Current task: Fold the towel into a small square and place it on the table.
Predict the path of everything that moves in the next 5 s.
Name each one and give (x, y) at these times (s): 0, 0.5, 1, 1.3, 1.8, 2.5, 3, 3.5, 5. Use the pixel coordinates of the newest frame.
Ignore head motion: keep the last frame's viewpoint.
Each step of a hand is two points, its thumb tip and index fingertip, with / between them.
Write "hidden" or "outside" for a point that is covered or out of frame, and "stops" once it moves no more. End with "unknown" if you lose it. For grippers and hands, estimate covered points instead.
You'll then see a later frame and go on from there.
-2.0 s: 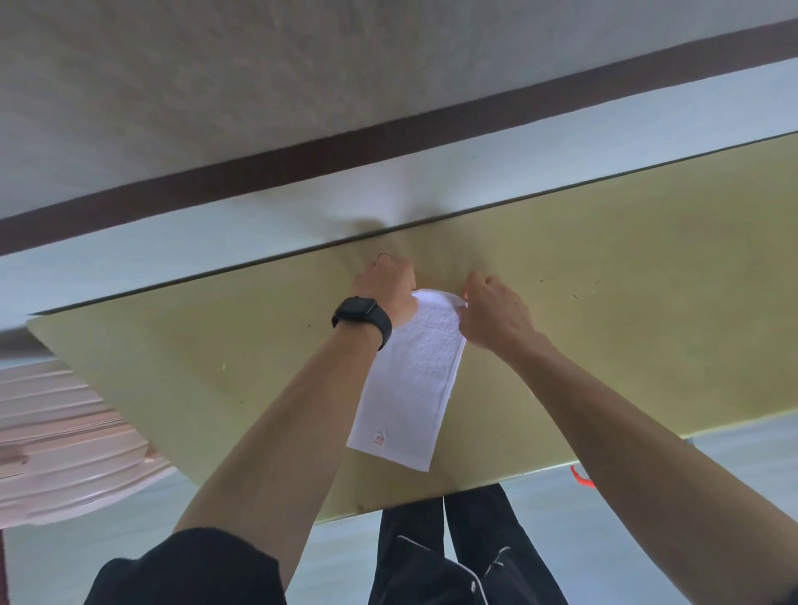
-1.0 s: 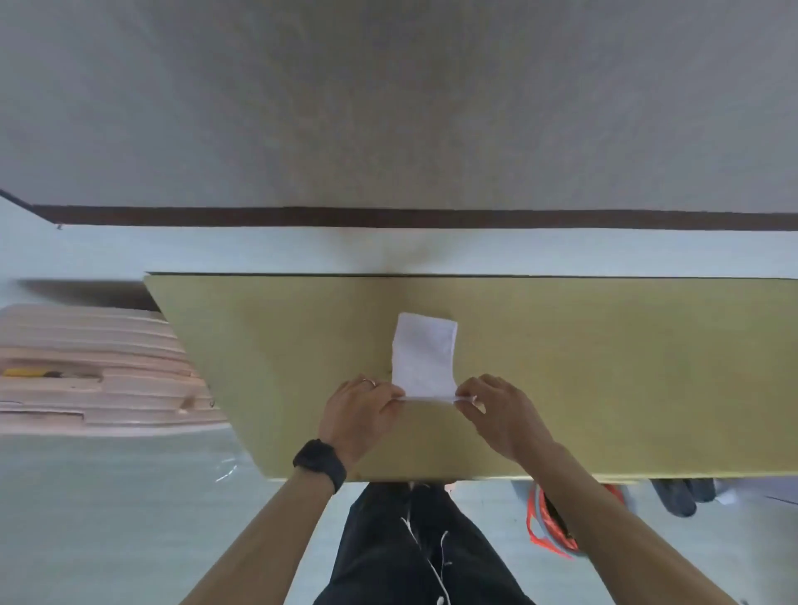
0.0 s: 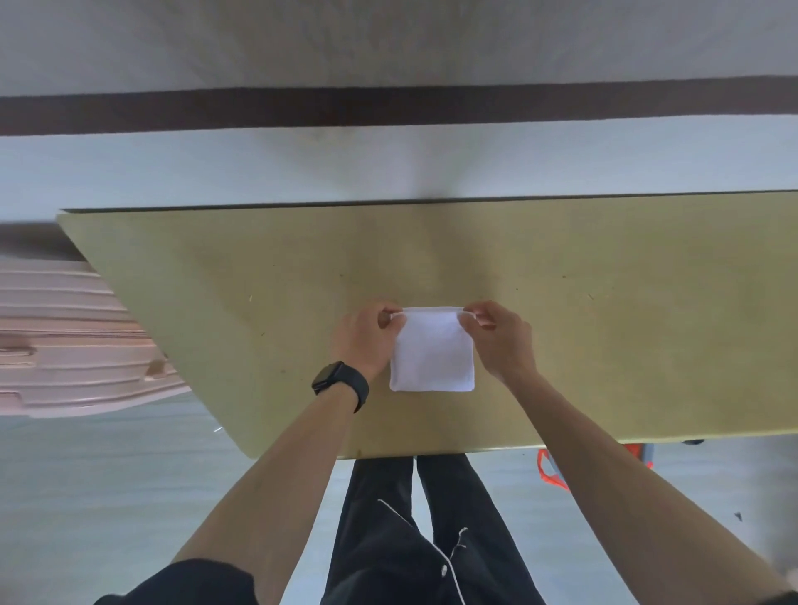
white towel: (433, 351) (431, 346) (422, 345) (424, 344) (429, 344) (432, 346) (440, 354) (456, 347) hidden
left hand: (400, 314)/(400, 309) (397, 306)/(396, 306) (391, 383)/(388, 375) (396, 368)/(393, 376) (416, 352)/(408, 324) (425, 325)/(412, 302) (418, 338)/(405, 353) (429, 340)/(420, 329) unknown
right hand: (466, 314)/(465, 310) (462, 307)/(466, 310) (419, 339)/(415, 323) (413, 337)/(407, 325) (454, 343)/(454, 315) (466, 355)/(493, 329) (459, 359)/(474, 363) (491, 348)/(488, 339) unknown

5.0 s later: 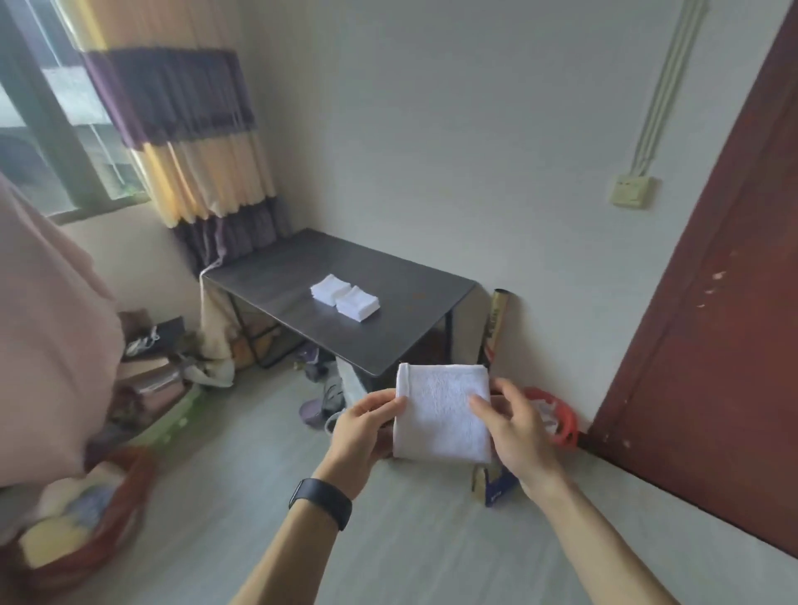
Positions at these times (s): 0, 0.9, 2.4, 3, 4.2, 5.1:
white towel: (441, 413) (322, 306) (358, 296) (358, 300) (360, 305) (376, 304)
stack of folded white towels: (330, 289) (330, 289) (330, 289) (330, 289) (339, 294) (353, 288)
left hand: (409, 404)/(412, 404) (308, 299)/(308, 300) (350, 289)/(350, 288) (355, 296)/(362, 291) (343, 290)/(338, 289) (339, 296)/(354, 284)
right hand: (471, 399)/(472, 393) (337, 299)/(338, 299) (372, 295)/(374, 298) (362, 297)/(375, 298) (358, 299)/(376, 310) (367, 315)/(381, 304)

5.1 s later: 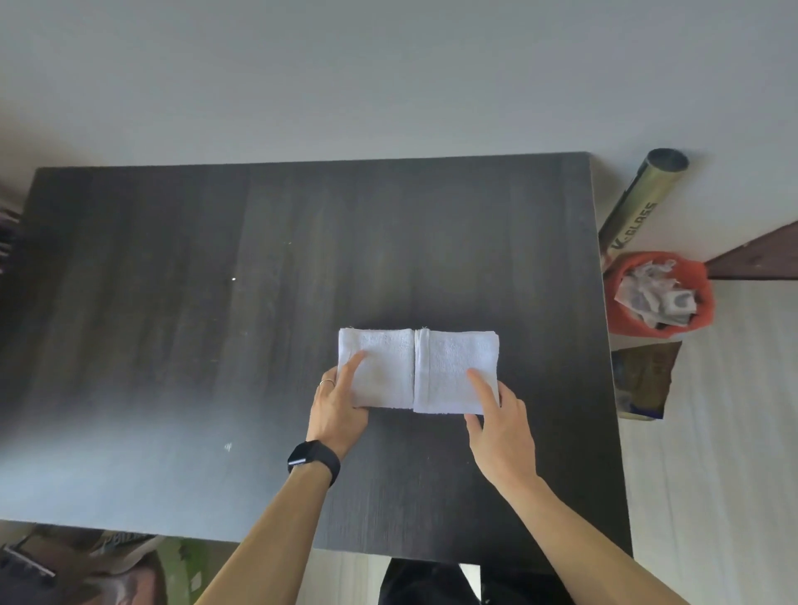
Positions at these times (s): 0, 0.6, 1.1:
white towel: (456, 371) (528, 212) (522, 175)
stack of folded white towels: (377, 368) (455, 209) (453, 175)
stack of folded white towels: hidden (524, 245) (517, 209)
left hand: (356, 404)/(365, 350) (433, 239)/(440, 195) (433, 202)/(436, 160)
right hand: (466, 416)/(473, 372) (535, 246)/(543, 207) (533, 207)/(538, 168)

